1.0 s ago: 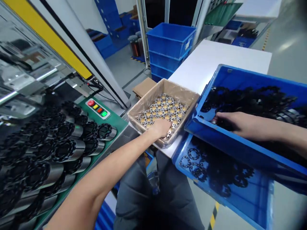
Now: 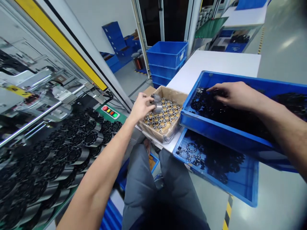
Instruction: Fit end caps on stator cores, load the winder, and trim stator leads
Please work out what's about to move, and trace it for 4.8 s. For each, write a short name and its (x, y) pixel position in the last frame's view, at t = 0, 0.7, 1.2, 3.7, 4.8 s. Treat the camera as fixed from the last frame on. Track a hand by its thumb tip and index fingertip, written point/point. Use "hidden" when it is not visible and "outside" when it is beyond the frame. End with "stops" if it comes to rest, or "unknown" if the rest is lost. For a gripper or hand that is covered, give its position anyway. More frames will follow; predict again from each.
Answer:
steel stator core: (156, 98) (121, 179) (91, 204) (122, 180) (102, 179)
steel stator core: (157, 108) (117, 218) outside (121, 209) (110, 201)
black plastic end caps: (218, 93) (150, 211) (106, 210) (130, 200) (121, 199)
left hand: (156, 107)/(155, 103) (98, 190)/(127, 153) outside/(103, 183) (110, 182)/(130, 178) (81, 186)/(111, 181)
right hand: (215, 93)/(208, 91) (150, 192)/(142, 188) (105, 200)/(101, 212) (126, 191)/(120, 173) (125, 218)/(115, 196)

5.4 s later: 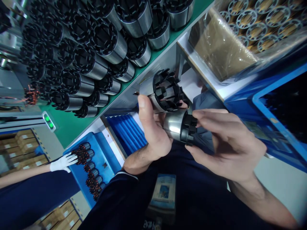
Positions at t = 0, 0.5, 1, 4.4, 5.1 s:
steel stator core: (163, 91) (165, 93) (178, 94) hidden (182, 114)
steel stator core: (177, 125) (179, 127) (184, 127) hidden hidden
black plastic end caps: (189, 127) (193, 129) (194, 127) (205, 114) (209, 117)
left hand: (128, 89)/(168, 89) (138, 87)/(170, 97) (156, 90)/(187, 95) unknown
right hand: (187, 145)/(203, 122) (187, 146)/(199, 134) (189, 141)/(206, 119) (191, 139)/(209, 126) (190, 138)/(214, 139)

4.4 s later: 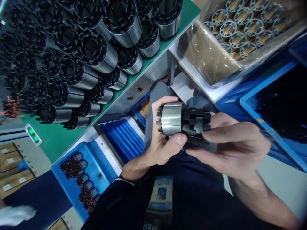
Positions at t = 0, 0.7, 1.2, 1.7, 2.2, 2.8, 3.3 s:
steel stator core: hidden (176, 123) (177, 125) (175, 123) (166, 107) (172, 94) (175, 95)
steel stator core: hidden hidden (177, 156) (177, 155) (175, 136) (172, 125) (174, 125)
black plastic end caps: (198, 122) (202, 125) (200, 130) (270, 106) (208, 133) (188, 128) (186, 130)
right hand: (187, 146)/(202, 136) (186, 145)/(208, 147) (181, 147)/(194, 151) (213, 129)/(228, 127) (194, 153)/(218, 119) (180, 145)/(187, 122) (182, 152)/(189, 126)

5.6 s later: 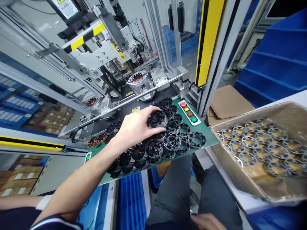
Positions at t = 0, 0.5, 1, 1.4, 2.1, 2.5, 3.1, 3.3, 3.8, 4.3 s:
left hand: (165, 128)/(159, 110) (166, 128)/(159, 112) (140, 141)/(134, 122) (109, 207)/(113, 201) (154, 157)/(156, 152) (155, 160)/(154, 154) (131, 165)/(128, 159) (133, 167)/(128, 161) (123, 173)/(115, 167) outside

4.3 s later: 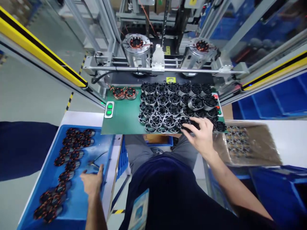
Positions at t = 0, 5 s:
blue-handled wire cutters: (94, 163) (143, 29)
right hand: (184, 129)/(184, 125) (133, 35)/(146, 23)

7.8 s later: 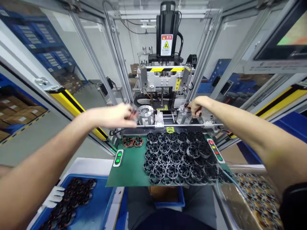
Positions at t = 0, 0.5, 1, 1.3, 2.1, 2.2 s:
copper-wound stator: hidden (127, 161) (124, 153) (125, 153) (131, 153) (131, 153)
copper-wound stator: (193, 109) (146, 146) (140, 150) (137, 153) stops
right hand: (186, 111)/(188, 109) (152, 161)/(153, 155) unknown

